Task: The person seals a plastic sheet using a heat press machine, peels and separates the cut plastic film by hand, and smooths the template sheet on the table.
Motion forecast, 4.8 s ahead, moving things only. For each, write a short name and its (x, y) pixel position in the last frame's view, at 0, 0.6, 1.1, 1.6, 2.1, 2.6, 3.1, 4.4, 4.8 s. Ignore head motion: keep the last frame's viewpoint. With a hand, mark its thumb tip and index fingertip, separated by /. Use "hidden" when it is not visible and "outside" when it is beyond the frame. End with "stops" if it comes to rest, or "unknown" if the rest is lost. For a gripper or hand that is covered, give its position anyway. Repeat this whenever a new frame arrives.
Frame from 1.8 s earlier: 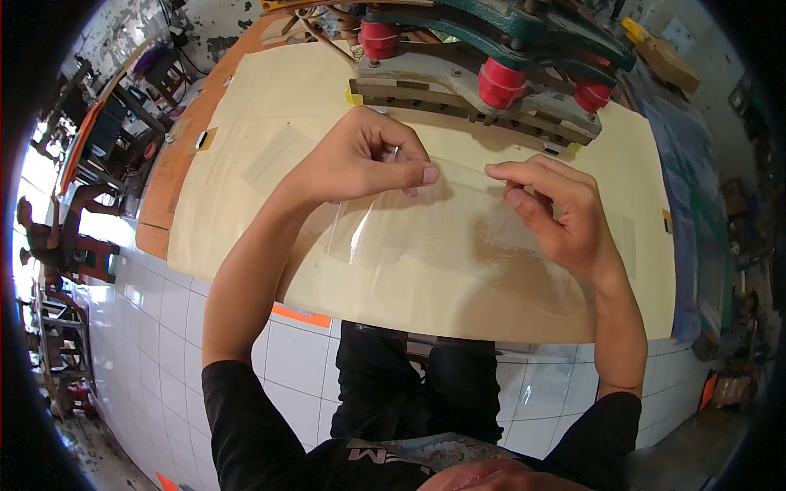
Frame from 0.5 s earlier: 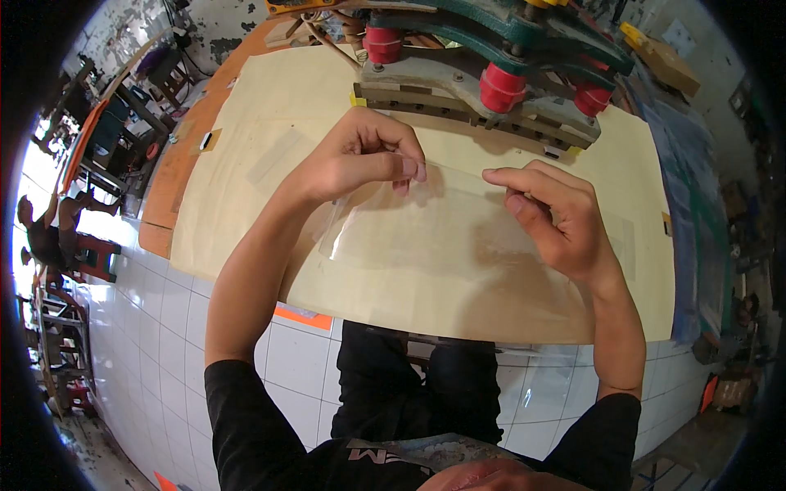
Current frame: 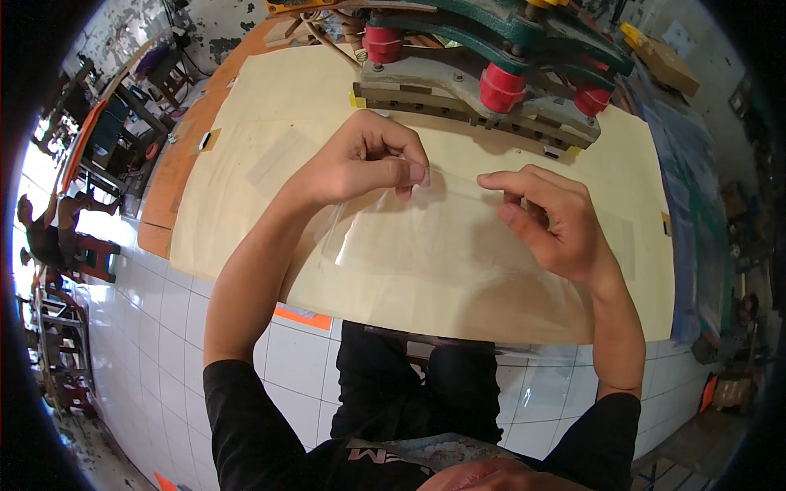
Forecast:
left hand: (420, 176)/(419, 183) (408, 185)/(426, 164) (406, 186)/(410, 166) (405, 184)/(409, 164) (406, 181)/(410, 157) (406, 182)/(408, 165) (398, 178)/(414, 161) (417, 180)/(419, 179) (415, 192)/(418, 183)

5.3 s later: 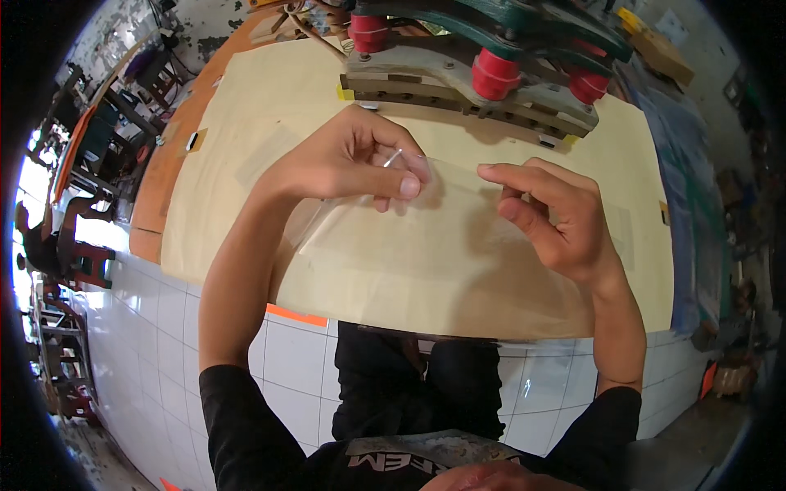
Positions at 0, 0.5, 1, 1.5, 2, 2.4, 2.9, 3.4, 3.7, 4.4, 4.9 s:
left hand: (416, 194)/(419, 183) (416, 190)/(419, 168) (418, 192)/(422, 152) (410, 153)/(411, 159) (413, 150)/(402, 168) (412, 176)/(416, 173) (415, 175)/(415, 176) (392, 155)/(394, 155) (381, 143)/(378, 147) (363, 131)/(364, 135) (348, 121)/(350, 128)
right hand: (510, 207)/(487, 171) (510, 203)/(491, 170) (511, 204)/(491, 172) (509, 207)/(489, 174) (507, 207)/(487, 174) (510, 210)/(490, 174) (508, 208)/(491, 175) (512, 199)/(502, 169) (518, 194)/(505, 164) (534, 183)/(521, 164) (530, 180)/(522, 158)

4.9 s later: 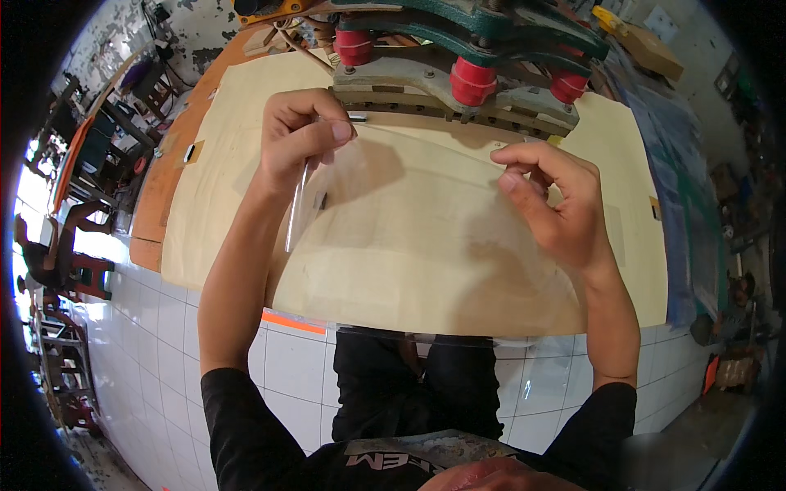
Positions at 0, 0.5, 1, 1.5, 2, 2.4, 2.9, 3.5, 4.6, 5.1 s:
clear plastic sheet: (422, 238) (418, 235) (420, 233) (420, 232) (419, 232) (414, 230) (418, 226) (429, 226) (446, 226) (447, 225)
left hand: (335, 130)/(338, 138) (299, 121)/(296, 126) (296, 118)/(297, 123) (296, 113)/(294, 121) (293, 115)/(290, 121) (266, 106)/(264, 114) (253, 102)/(253, 110) (245, 100)/(247, 111) (239, 88)/(242, 107) (242, 87)/(243, 107)
right hand: (512, 179)/(502, 159) (521, 179)/(510, 162) (540, 183)/(520, 162) (528, 176)/(509, 156) (529, 176)/(509, 154) (522, 168)/(518, 151) (538, 165)/(534, 151) (565, 193)/(548, 156) (593, 181)/(571, 157) (603, 177)/(574, 152)

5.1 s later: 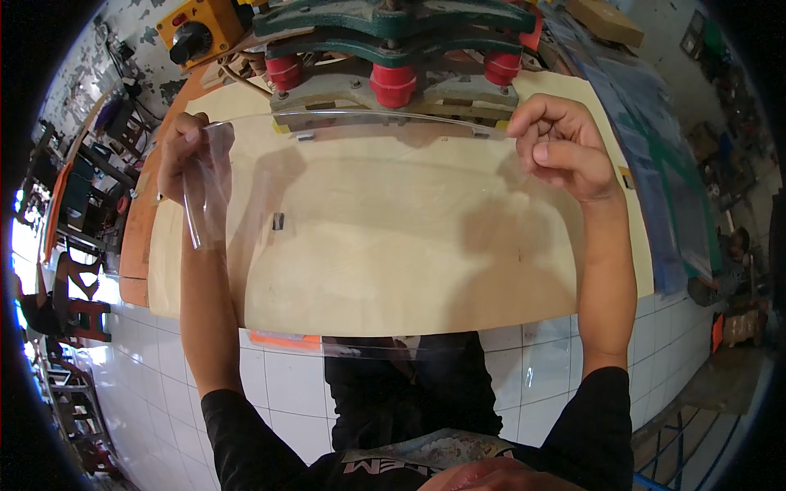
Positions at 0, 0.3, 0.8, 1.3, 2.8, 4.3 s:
clear plastic sheet: (383, 230) (384, 228) (381, 228) (371, 233) (371, 236) (366, 245)
left hand: (188, 128)/(193, 146) (186, 137)/(194, 149) (184, 135)/(191, 148) (198, 141)/(203, 151) (212, 149)/(215, 152) (222, 153)/(224, 159)
right hand: (545, 153)/(509, 133) (544, 147)/(509, 128) (531, 138)/(509, 126) (472, 164)/(465, 145) (451, 165)/(426, 150) (440, 177)/(424, 160)

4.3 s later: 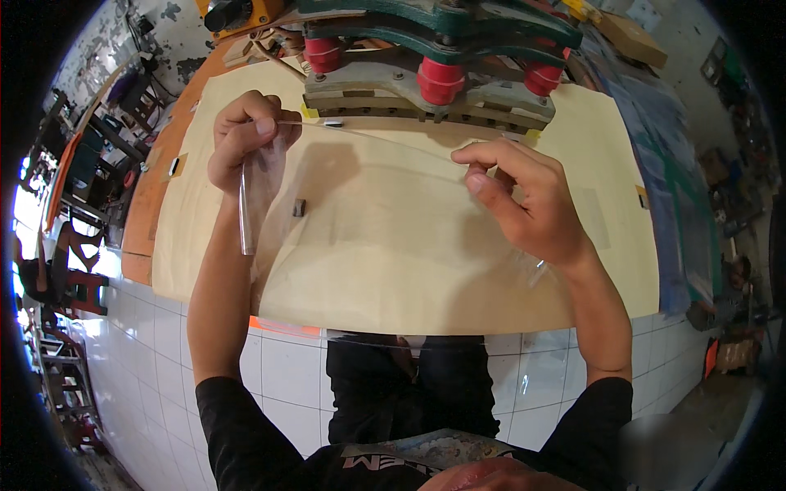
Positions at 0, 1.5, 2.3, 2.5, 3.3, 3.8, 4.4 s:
clear plastic sheet: (399, 239) (396, 242) (414, 230) (422, 230) (428, 236) (433, 239) (435, 249)
left hand: (253, 129)/(254, 136) (281, 137)/(276, 146) (322, 126)/(328, 136) (305, 108)/(319, 114) outside (350, 254)/(360, 219) (356, 216)/(362, 213)
right hand: (478, 179)/(464, 160) (473, 186)/(463, 172) (513, 160)/(491, 141) (515, 154)/(493, 140) unknown

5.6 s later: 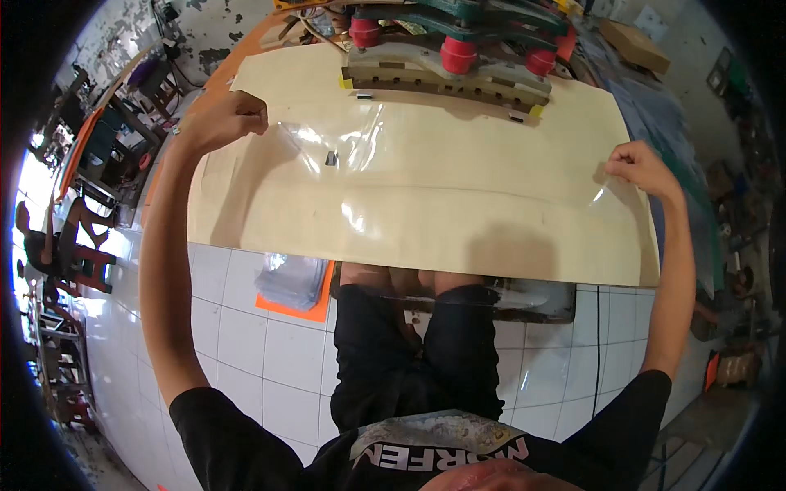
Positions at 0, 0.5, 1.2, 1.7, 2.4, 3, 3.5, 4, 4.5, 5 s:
clear plastic sheet: (424, 203) (423, 197) (407, 198) (393, 201) stops
left hand: (257, 128)/(248, 132) (269, 120)/(244, 120) (283, 155)/(266, 129) (409, 230)/(413, 187) outside/(565, 484) (347, 130)/(347, 130) (335, 130)/(338, 114) (332, 132)/(341, 122) (347, 152)/(341, 122) (343, 136)/(342, 121)
right hand: (610, 170)/(614, 174) (590, 148)/(597, 149) (583, 195)/(587, 167) unknown

